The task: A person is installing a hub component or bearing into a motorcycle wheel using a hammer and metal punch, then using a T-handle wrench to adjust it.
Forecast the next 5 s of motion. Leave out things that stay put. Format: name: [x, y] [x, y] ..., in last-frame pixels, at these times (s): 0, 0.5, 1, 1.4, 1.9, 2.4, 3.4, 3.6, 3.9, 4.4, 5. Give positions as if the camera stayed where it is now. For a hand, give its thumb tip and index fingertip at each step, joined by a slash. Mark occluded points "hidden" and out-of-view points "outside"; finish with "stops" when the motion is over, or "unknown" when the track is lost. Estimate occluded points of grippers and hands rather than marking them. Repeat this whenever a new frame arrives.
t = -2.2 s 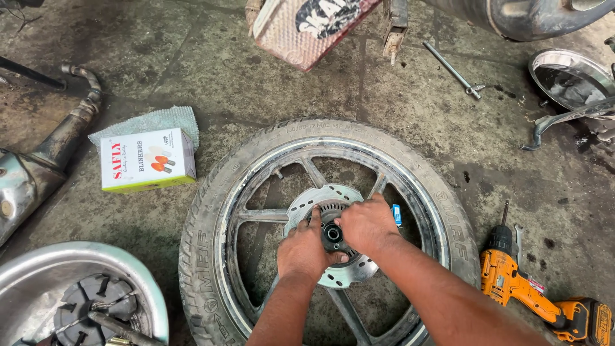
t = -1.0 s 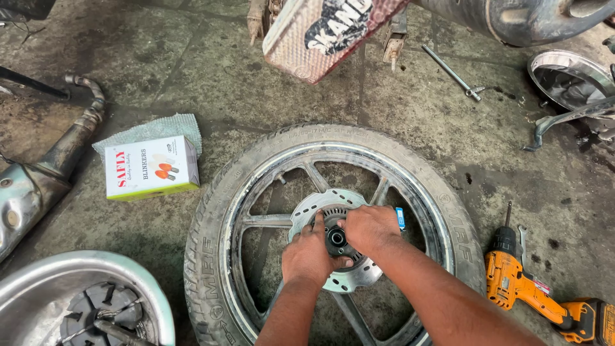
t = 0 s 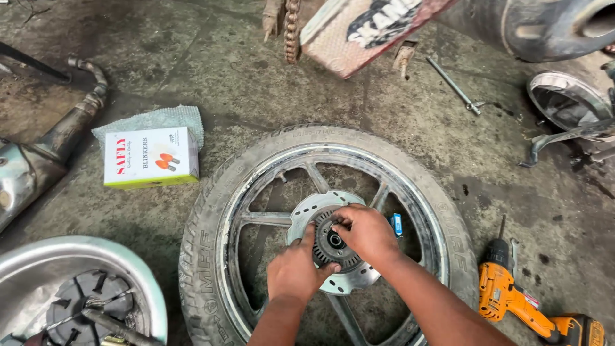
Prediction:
right hand: [335, 230]/[336, 218] [330, 234]/[328, 223] [331, 235]/[331, 226] [328, 235]/[333, 224] [322, 231]/[334, 224] [336, 230]/[336, 225] [333, 232]/[337, 232] [335, 232]/[334, 230] [337, 232]/[334, 232] [324, 238]/[339, 233] [323, 233]/[336, 229]

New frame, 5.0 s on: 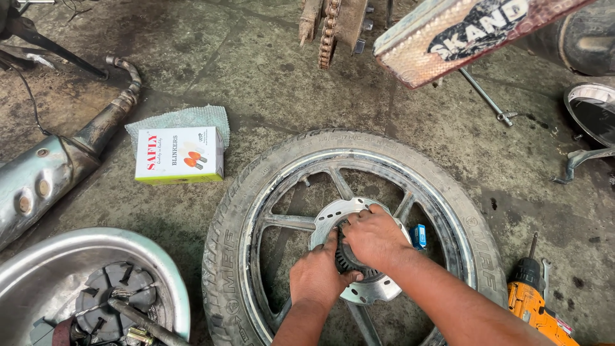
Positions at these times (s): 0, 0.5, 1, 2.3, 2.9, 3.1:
left hand: [363, 285]/[330, 231] [313, 203]/[354, 212] [353, 280]/[326, 234] [353, 283]/[325, 237] [354, 285]/[325, 238] [351, 278]/[334, 236]
right hand: [346, 243]/[359, 239] [347, 248]/[344, 230] [364, 267]/[364, 257] [352, 266]/[371, 266] [353, 267]/[373, 274] [353, 266]/[370, 271]

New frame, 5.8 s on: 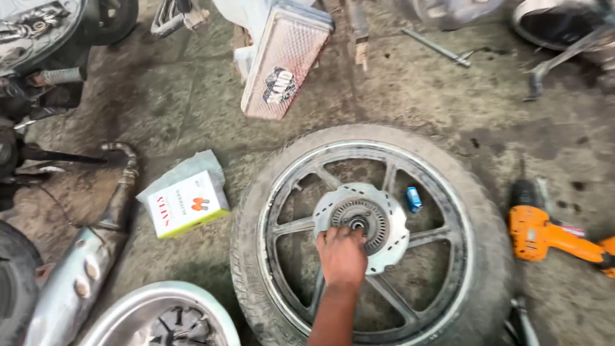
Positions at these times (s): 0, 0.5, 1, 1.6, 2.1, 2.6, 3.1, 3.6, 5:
left hand: [362, 241]/[360, 234] [370, 254]/[359, 245] [377, 258]/[362, 250] [373, 248]/[354, 241] [347, 236]/[338, 230] [348, 236]/[340, 234] [349, 237]/[341, 236] [329, 262]/[297, 251] [356, 240]/[347, 242]

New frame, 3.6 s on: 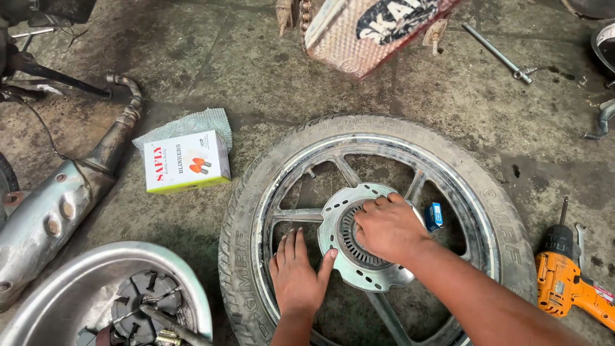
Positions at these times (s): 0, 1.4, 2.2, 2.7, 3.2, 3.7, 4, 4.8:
metal T-handle wrench: hidden hidden hidden [588, 286] [482, 228] [425, 178] [417, 175] [425, 180]
left hand: [334, 250]/[298, 228] [370, 234]/[358, 234] [364, 238]/[361, 231] [595, 332]/[580, 266] [438, 233]/[399, 240] [432, 200]/[416, 198] [429, 200]/[408, 197] [427, 201]/[409, 195]

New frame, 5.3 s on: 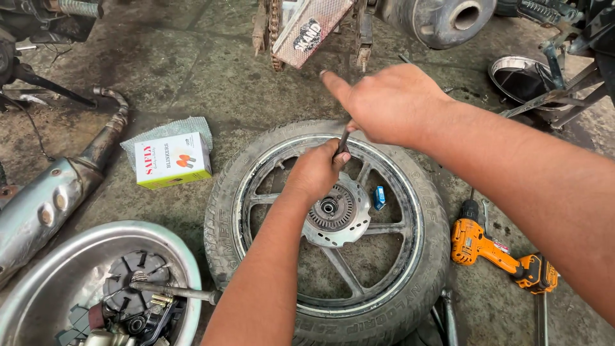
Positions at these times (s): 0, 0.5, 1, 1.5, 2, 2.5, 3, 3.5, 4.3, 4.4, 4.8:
metal T-handle wrench: [345, 136] [338, 131] [348, 139] [344, 137] [339, 139] [343, 137] [343, 132] [339, 135] [337, 146] [343, 144] [334, 147]
left hand: [348, 155]/[341, 154] [346, 152]/[337, 152] [352, 157]/[343, 155] [350, 154]/[344, 153] [347, 152]/[342, 150] [345, 154]/[344, 151] [345, 155]/[340, 153] [345, 155]/[341, 152] [343, 159]/[340, 157] [348, 163]/[344, 162] [347, 168]/[344, 156]
right hand: [353, 116]/[331, 82] [362, 126]/[341, 110] [329, 124]/[362, 119] [349, 124]/[355, 115] [345, 132]/[323, 102] [354, 124]/[345, 116] [335, 105]/[341, 86] [349, 123]/[344, 118] [359, 135]/[323, 127] [362, 130]/[330, 126] [337, 132]/[358, 123]

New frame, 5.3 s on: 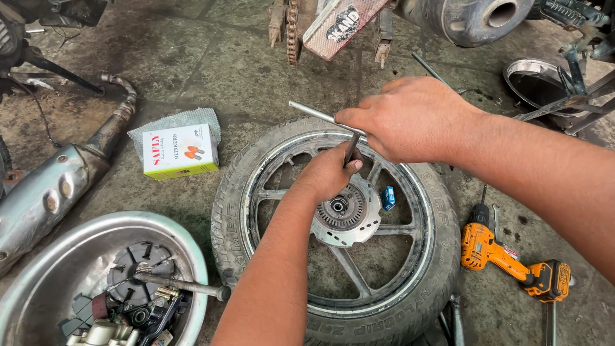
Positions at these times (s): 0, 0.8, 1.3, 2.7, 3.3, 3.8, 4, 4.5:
metal T-handle wrench: [353, 144] [366, 145] [365, 144] [345, 158] [371, 147] [370, 163] [370, 168] [393, 141]
left hand: [362, 164]/[356, 160] [362, 159]/[355, 158] [365, 158]/[360, 154] [342, 318]/[310, 305] [370, 180]/[364, 168] [360, 191]/[357, 180] [365, 190]/[360, 180] [386, 166]/[376, 162]
right hand: [369, 138]/[342, 115] [374, 162]/[331, 128] [361, 136]/[382, 124] [350, 134]/[352, 129] [379, 156]/[367, 139] [381, 166]/[371, 157] [379, 165]/[369, 158] [387, 110]/[430, 120]

